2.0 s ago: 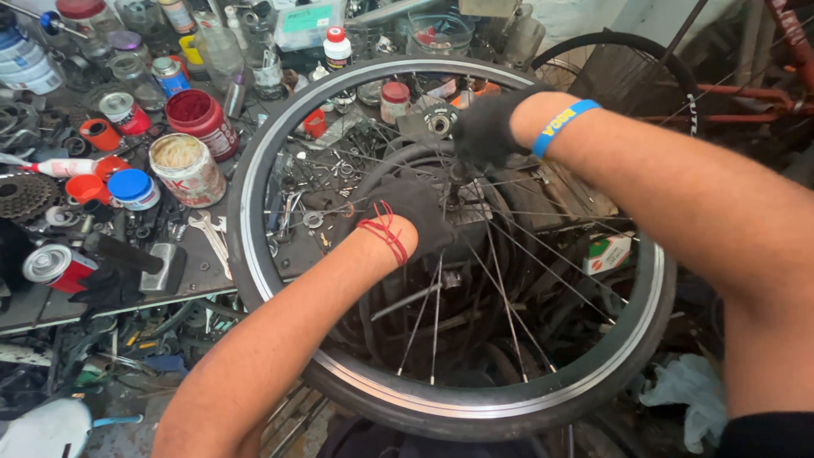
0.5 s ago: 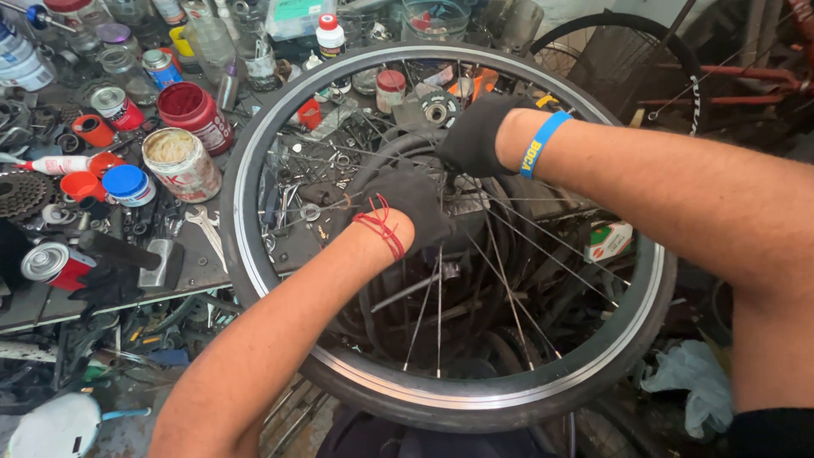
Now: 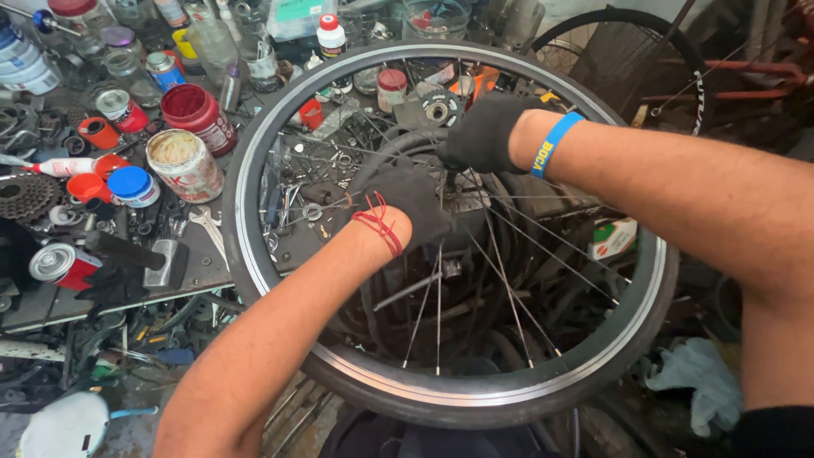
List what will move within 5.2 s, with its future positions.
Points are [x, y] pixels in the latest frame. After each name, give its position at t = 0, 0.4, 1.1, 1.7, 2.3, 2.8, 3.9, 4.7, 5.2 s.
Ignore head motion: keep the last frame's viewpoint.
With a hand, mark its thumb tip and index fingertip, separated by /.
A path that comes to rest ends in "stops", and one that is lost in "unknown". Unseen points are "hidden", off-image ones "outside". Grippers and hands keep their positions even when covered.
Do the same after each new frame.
bicycle wheel with silver rim: [450, 229] [450, 226] [452, 228] [451, 228] [468, 204] [468, 204] [468, 204] [451, 225] [443, 226]
black rag: [116, 282] [116, 282] [116, 282] [116, 282] [116, 282] [119, 281] [293, 220] [464, 167] [443, 155]
left hand: [444, 217]/[418, 201] [437, 215]/[419, 201] [447, 230]/[419, 198] [449, 230]/[422, 192] [275, 149]/[273, 129] [102, 288]/[102, 285] [223, 333]/[219, 248] [445, 197]/[441, 152] [446, 196]/[425, 157]
right hand: [468, 168]/[471, 152] [456, 174]/[468, 152] [461, 167]/[478, 157] [462, 149]/[471, 145] [397, 150]/[383, 131] [75, 289]/[60, 270] [315, 221]/[296, 210] [475, 179]/[458, 145] [449, 168]/[438, 159]

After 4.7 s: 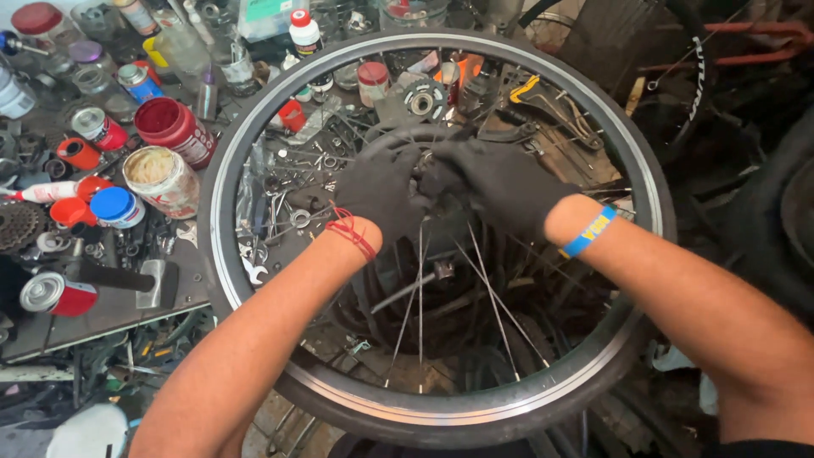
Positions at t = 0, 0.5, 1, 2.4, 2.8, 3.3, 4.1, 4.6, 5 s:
black rag: [440, 176] [419, 163] [459, 132] [433, 167] [453, 151] [422, 164] [406, 143] [471, 115] [420, 147]
left hand: [427, 204]/[419, 157] [429, 201]/[404, 162] [427, 214]/[405, 162] [432, 206]/[411, 158] [426, 205]/[410, 163] [424, 200]/[406, 175] stops
right hand: [454, 186]/[433, 152] [427, 175]/[415, 166] [475, 157]/[444, 115] [470, 180]/[448, 164] [460, 173]/[452, 167] [436, 174]/[405, 162] [426, 185]/[413, 163] [480, 157]/[479, 143] [425, 194]/[415, 164]

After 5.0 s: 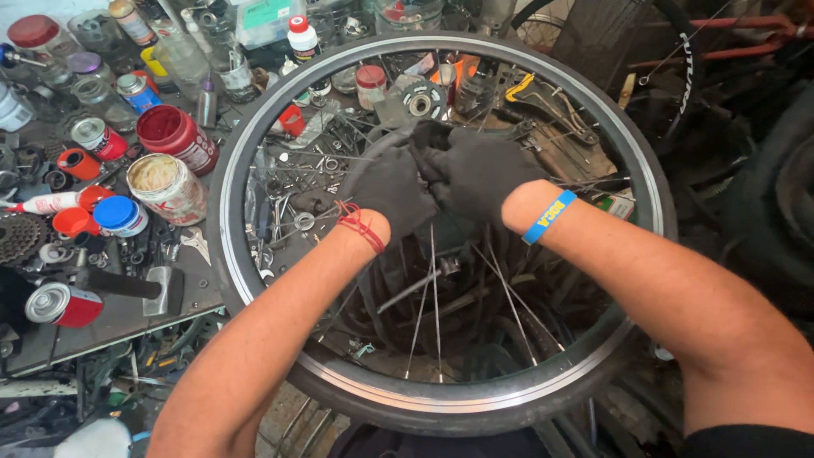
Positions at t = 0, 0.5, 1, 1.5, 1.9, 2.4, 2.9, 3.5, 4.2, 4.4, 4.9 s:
bicycle wheel with silver rim: [444, 229] [439, 231] [444, 232] [453, 230] [466, 227] [460, 227] [454, 228] [451, 230] stops
black rag: [430, 142] [453, 129] [457, 109] [433, 133] [453, 147] [458, 144] [416, 143] [445, 106] hidden hidden hidden
left hand: [434, 194]/[415, 169] [433, 204]/[417, 159] [434, 201]/[418, 149] [435, 205]/[412, 164] [451, 196]/[433, 152] [439, 199]/[427, 154] [442, 195]/[419, 165] [452, 182]/[404, 130] [432, 205]/[403, 178] [438, 217]/[398, 185] [449, 220]/[399, 177]
right hand: [436, 188]/[425, 160] [465, 180]/[459, 166] [480, 134]/[470, 126] [473, 145]/[461, 149] [482, 181]/[473, 178] [477, 168]/[467, 170] [442, 161]/[441, 158] [489, 114]/[464, 100] [444, 166]/[440, 153] [444, 161]/[454, 153] [442, 146]/[471, 149]

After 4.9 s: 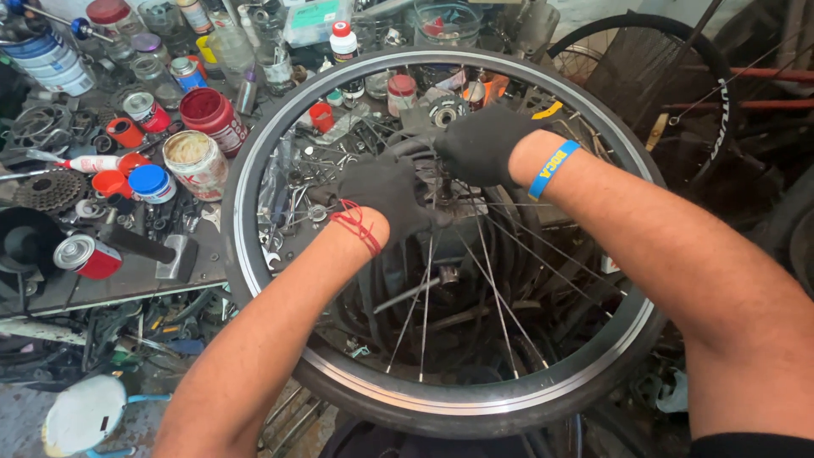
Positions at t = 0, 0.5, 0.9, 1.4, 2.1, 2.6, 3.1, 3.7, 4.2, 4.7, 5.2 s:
left hand: [447, 226]/[406, 179] [447, 225]/[403, 177] [449, 225]/[407, 183] [443, 226]/[401, 181] [432, 222]/[400, 182] [423, 202]/[404, 177] [326, 240]/[315, 228] [443, 251]/[403, 229] [438, 243]/[403, 227] [450, 255]/[404, 229] [450, 254]/[401, 222]
right hand: [451, 154]/[478, 161] [449, 155]/[467, 159] [454, 155]/[468, 159] [450, 152]/[461, 154] stops

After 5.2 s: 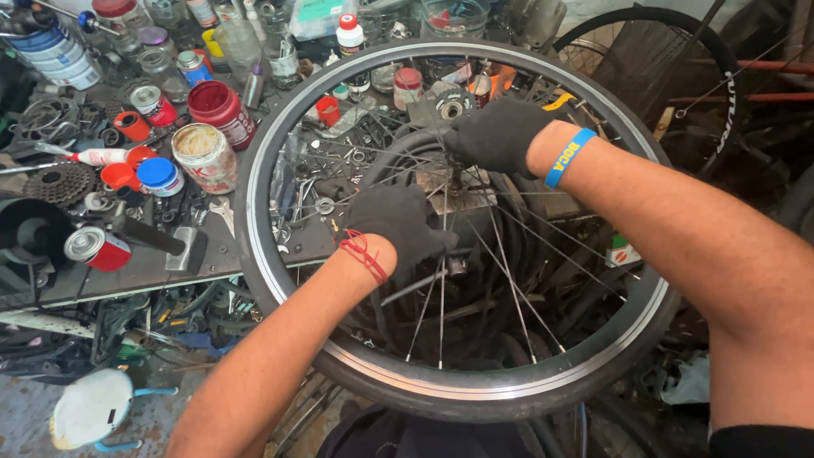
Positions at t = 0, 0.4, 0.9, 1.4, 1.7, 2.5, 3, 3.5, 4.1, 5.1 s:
bicycle wheel with silver rim: [458, 224] [458, 224] [467, 207] stops
black rag: hidden hidden hidden hidden [132, 216] [212, 258] [208, 253] stops
left hand: [461, 243]/[412, 213] [460, 241]/[412, 212] [432, 195]/[409, 203] unknown
right hand: [456, 158]/[467, 143] [457, 156]/[469, 142] [465, 138]/[455, 125] [258, 145]/[269, 146] [77, 168]/[95, 164] [211, 259]/[210, 253] [201, 244]/[206, 239] [259, 245]/[262, 235] [248, 252]/[257, 244] [140, 315]/[152, 291]

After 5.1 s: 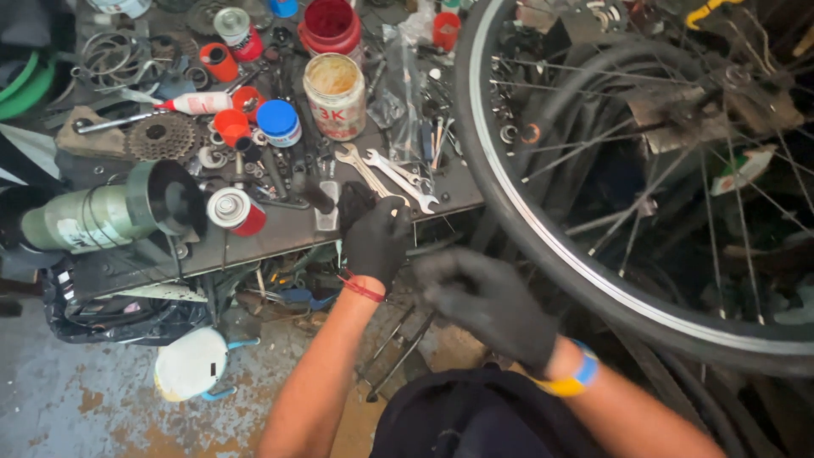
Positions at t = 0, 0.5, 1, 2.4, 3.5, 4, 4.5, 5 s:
bicycle wheel with silver rim: [687, 127] [687, 127] [648, 165] [639, 169] [639, 172] [642, 172] stops
left hand: [405, 211]/[402, 208] [660, 180]/[659, 168] [732, 173]/[728, 135] [769, 119]/[754, 84] [749, 64]/[725, 59] [744, 72]/[726, 60] [733, 75]/[724, 69] [724, 73]/[708, 68]
right hand: [429, 297]/[420, 268] outside [768, 65]/[761, 55] [739, 86]/[767, 68] [798, 45]/[797, 45] [793, 86]/[784, 75] [792, 88]/[788, 76] outside/[797, 75]

